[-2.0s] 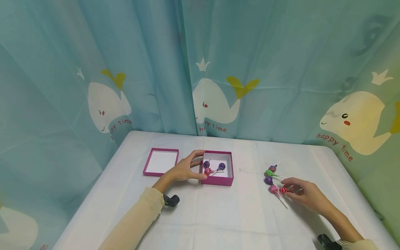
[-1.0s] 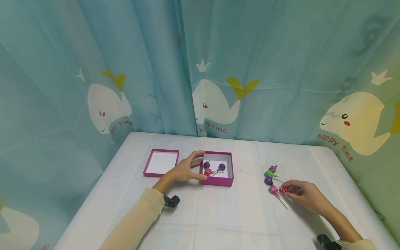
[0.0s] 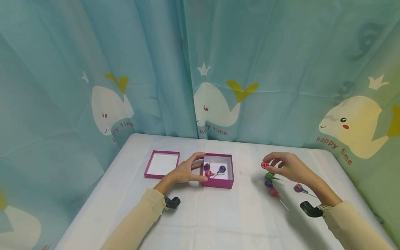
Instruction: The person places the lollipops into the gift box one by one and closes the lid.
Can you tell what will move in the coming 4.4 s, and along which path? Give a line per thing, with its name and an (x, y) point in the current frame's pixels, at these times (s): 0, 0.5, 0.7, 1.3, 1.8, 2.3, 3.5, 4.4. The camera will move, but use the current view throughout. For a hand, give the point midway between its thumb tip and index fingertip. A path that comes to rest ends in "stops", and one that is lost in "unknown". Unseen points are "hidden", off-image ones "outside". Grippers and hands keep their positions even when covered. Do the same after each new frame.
red lollipop: (264, 165) (239, 153) (229, 151) (212, 154) (211, 165) (211, 172) (212, 175) (212, 176)
right hand: (265, 167) (240, 155) (229, 154) (211, 156) (210, 166) (212, 173) (211, 172) (238, 160)

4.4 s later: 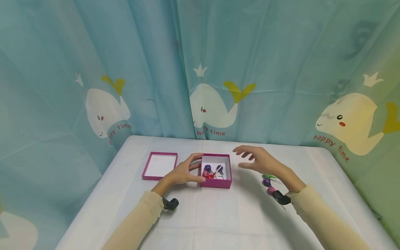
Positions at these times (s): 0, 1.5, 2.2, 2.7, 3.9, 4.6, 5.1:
pink and blue lollipop: (270, 170) (270, 170) (269, 169) (268, 169) (235, 147) (213, 158) (210, 166)
right hand: (236, 160) (270, 171) (270, 172) (270, 172) (236, 150) (214, 159) (211, 167)

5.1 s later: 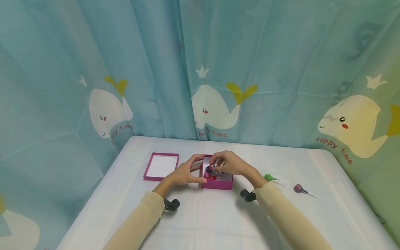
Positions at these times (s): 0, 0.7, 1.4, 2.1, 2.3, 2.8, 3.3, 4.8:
right hand: (212, 168) (209, 171) (208, 171) (215, 163) (223, 160) (248, 162) (264, 168) (269, 179)

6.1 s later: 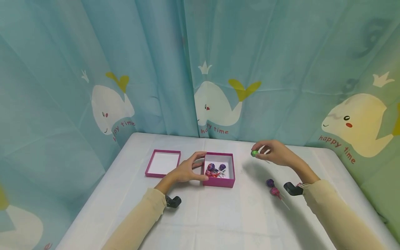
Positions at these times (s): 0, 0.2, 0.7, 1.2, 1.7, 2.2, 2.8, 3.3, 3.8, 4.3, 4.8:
green lollipop: (254, 153) (246, 151) (229, 151) (216, 159) (212, 168) (210, 173) stops
right hand: (254, 156) (246, 153) (228, 153) (216, 160) (213, 170) (210, 175) (210, 174) (210, 172) (223, 162) (252, 161) (278, 167)

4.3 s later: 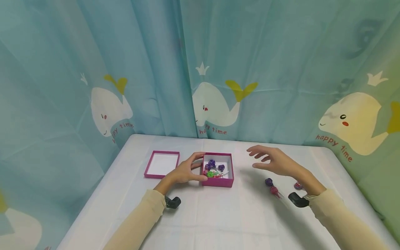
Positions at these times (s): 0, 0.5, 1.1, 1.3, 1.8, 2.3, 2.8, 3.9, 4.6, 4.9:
pink and blue lollipop: (298, 185) (298, 185) (298, 185) (298, 185) (298, 185) (297, 185) (297, 185) (296, 185) (280, 158) (267, 149)
right hand: (250, 161) (276, 166) (296, 178) (299, 183) (300, 188) (300, 188) (300, 188) (298, 188) (281, 160) (269, 151)

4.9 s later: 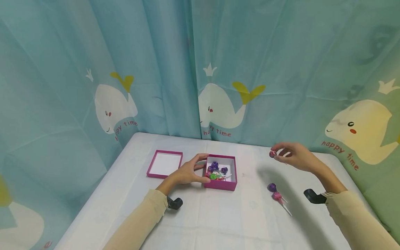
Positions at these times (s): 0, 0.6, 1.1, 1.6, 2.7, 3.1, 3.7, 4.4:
pink and blue lollipop: (273, 153) (251, 145) (229, 149) (217, 157) (210, 167) stops
right hand: (274, 156) (252, 148) (230, 151) (218, 159) (211, 170) (211, 170) (211, 168) (225, 163)

